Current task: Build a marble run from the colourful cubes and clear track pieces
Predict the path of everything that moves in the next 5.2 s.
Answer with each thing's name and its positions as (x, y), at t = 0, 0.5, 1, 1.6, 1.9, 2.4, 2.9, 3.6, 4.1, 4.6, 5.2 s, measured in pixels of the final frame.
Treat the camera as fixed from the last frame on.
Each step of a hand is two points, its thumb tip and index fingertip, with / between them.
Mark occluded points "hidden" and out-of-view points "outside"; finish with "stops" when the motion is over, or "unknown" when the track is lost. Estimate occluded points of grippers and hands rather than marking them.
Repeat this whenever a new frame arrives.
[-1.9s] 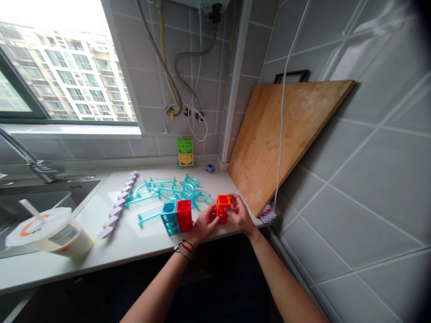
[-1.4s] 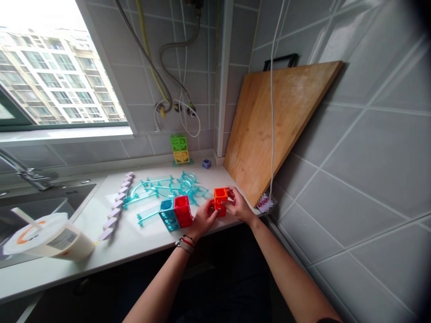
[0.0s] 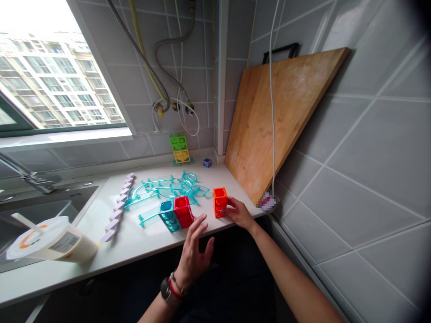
orange cube: (220, 196) (201, 202) (196, 202) (195, 201) (195, 201) (199, 203) (198, 203) (193, 203) (171, 152) (160, 150) (162, 155)
orange cube: (220, 210) (202, 217) (197, 216) (196, 217) (197, 216) (200, 218) (200, 218) (195, 218) (173, 166) (162, 161) (165, 164)
teal and red cube block: (176, 214) (176, 214) (177, 214) (175, 214) (176, 213) (178, 215) (177, 216) (173, 220) (153, 165) (147, 160) (152, 164)
left hand: (209, 235)/(205, 219) (180, 223)/(166, 204) (181, 221)/(175, 210) (139, 207)/(166, 197) (156, 198)/(175, 199) (159, 202)/(176, 204) (155, 208)/(163, 201) (188, 215)/(187, 202) (166, 163)/(164, 152) (157, 157)/(158, 147) (161, 159)/(160, 153)
right hand: (221, 212)/(220, 200) (204, 219)/(204, 204) (200, 219)/(199, 204) (214, 185)/(200, 184) (206, 182)/(184, 186) (205, 189)/(188, 197) (207, 195)/(199, 205) (210, 195)/(202, 200) (207, 197)/(202, 201) (206, 200)/(200, 204) (204, 199)/(199, 205)

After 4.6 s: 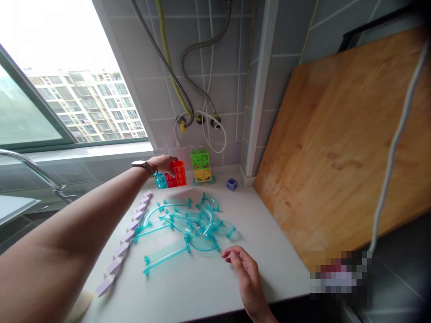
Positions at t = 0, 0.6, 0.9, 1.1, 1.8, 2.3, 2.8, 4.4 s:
teal and red cube block: (166, 179) (171, 181) (172, 180) (172, 180) (174, 179) (176, 179) (171, 176) (171, 176)
left hand: (176, 176)/(178, 164) (180, 176)/(180, 168) (180, 175)/(183, 166) (181, 174)/(182, 164) (178, 176)/(177, 164) (183, 175)/(176, 162) (179, 182)/(166, 175) (189, 289)/(197, 288)
right hand: (234, 254)/(224, 256) (231, 253)/(223, 260) (231, 254)/(222, 260) (231, 254)/(222, 260) (231, 255)/(222, 260) (231, 256)/(221, 261) (227, 256)/(221, 258) (206, 172)/(210, 163)

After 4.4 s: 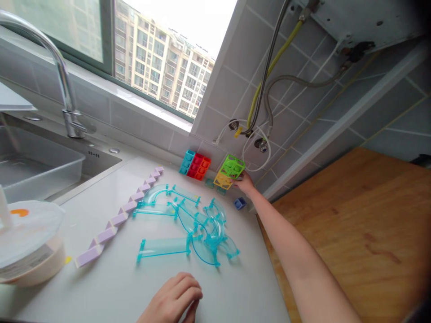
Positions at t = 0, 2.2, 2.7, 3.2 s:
green and yellow cube tower: (229, 173) (217, 173) stops
right hand: (230, 180)/(235, 173) (216, 179)/(222, 173) (217, 176)/(221, 171) (216, 173)/(219, 170)

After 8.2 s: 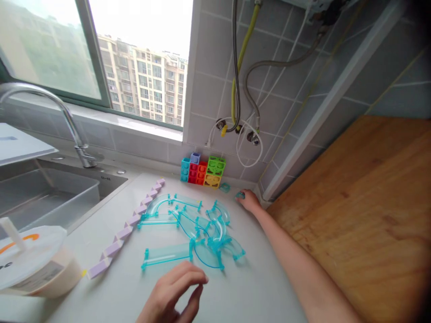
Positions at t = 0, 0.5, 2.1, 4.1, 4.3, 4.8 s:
orange cube: (202, 169) (202, 169) (217, 167) (243, 179) stops
orange cube: (200, 179) (200, 179) (215, 179) (239, 190) stops
teal and red cube block: (189, 171) (189, 171) (204, 169) (230, 178) stops
green and yellow cube tower: (215, 172) (215, 172) (230, 170) (257, 185) stops
small purple cube: (195, 158) (195, 158) (210, 155) (238, 165) stops
left hand: (196, 288)/(207, 289) (200, 180)/(195, 173) (207, 173)/(200, 165) (228, 190)/(225, 177) (229, 191)/(225, 178) (229, 187)/(224, 178)
right hand: (237, 198)/(239, 193) (232, 197)/(235, 193) (233, 177)/(234, 172) (260, 195)/(262, 187) stops

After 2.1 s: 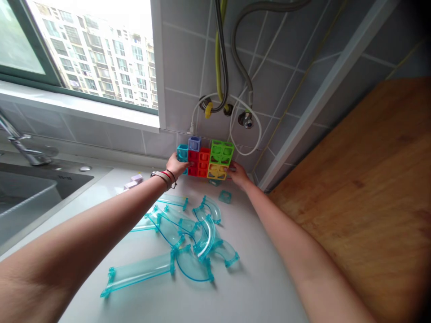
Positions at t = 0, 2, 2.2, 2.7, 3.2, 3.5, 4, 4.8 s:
orange cube: (204, 158) (234, 170) (235, 169) (234, 170) (221, 166) (223, 167) (221, 166) (216, 166)
orange cube: (203, 171) (230, 182) (231, 183) (229, 183) (217, 180) (218, 180) (217, 179) (214, 179)
teal and red cube block: (189, 161) (220, 170) (220, 170) (219, 170) (205, 168) (206, 168) (206, 162) (202, 171)
green and yellow cube tower: (220, 161) (250, 176) (250, 176) (249, 177) (236, 173) (237, 174) (236, 172) (232, 173)
small purple cube: (195, 144) (228, 154) (228, 154) (228, 155) (213, 152) (215, 154) (214, 152) hidden
left hand: (193, 165)/(185, 156) (218, 184)/(215, 169) (219, 184)/(214, 170) (219, 180)/(214, 170) (203, 182)/(198, 167) (203, 180)/(200, 170) (206, 185)/(205, 178) (222, 167)/(220, 162)
right hand: (223, 168)/(224, 162) (254, 187)/(256, 178) (254, 186)/(256, 178) (253, 188)/(255, 179) (239, 180)/(239, 174) (239, 180)/(239, 175) (239, 178)/(239, 172) (236, 182)/(242, 175)

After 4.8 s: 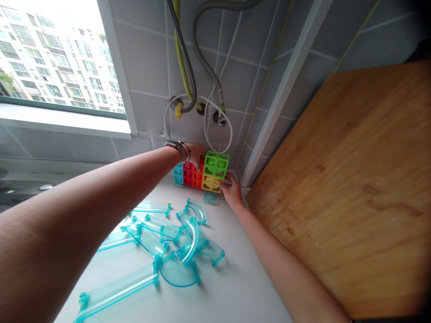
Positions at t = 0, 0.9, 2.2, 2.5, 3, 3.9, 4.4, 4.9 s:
orange cube: (199, 168) (196, 169) (196, 168) (197, 167) (198, 167) (189, 163) (191, 164) (184, 167)
orange cube: (197, 181) (195, 182) (195, 181) (194, 181) (195, 181) (188, 177) (189, 177) (183, 183)
teal and red cube block: (183, 174) (180, 175) (180, 172) (180, 171) (180, 171) (171, 170) (173, 169) (163, 175)
green and yellow cube tower: (215, 172) (212, 173) (212, 171) (213, 171) (214, 171) (204, 166) (206, 165) (201, 168)
small purple cube: hidden hidden (186, 155) (187, 153) (186, 155) (177, 151) (179, 152) (171, 153)
small clear teal base plate: (210, 198) (216, 194) (218, 191) (219, 191) (220, 189) (210, 180) (213, 182) hidden
left hand: (204, 168)/(201, 163) (195, 170)/(197, 164) (163, 155)/(163, 149) (171, 187)/(171, 170) (176, 188)/(178, 178) (167, 186)/(166, 176) (170, 178)/(164, 172) (174, 213)/(178, 210)
right hand: (220, 181)/(225, 173) (211, 198)/(216, 190) (214, 192)/(216, 184) (214, 193)/(216, 183) (214, 194)/(215, 184) (206, 186)/(204, 178) (211, 184)/(213, 176) (225, 215)/(223, 207)

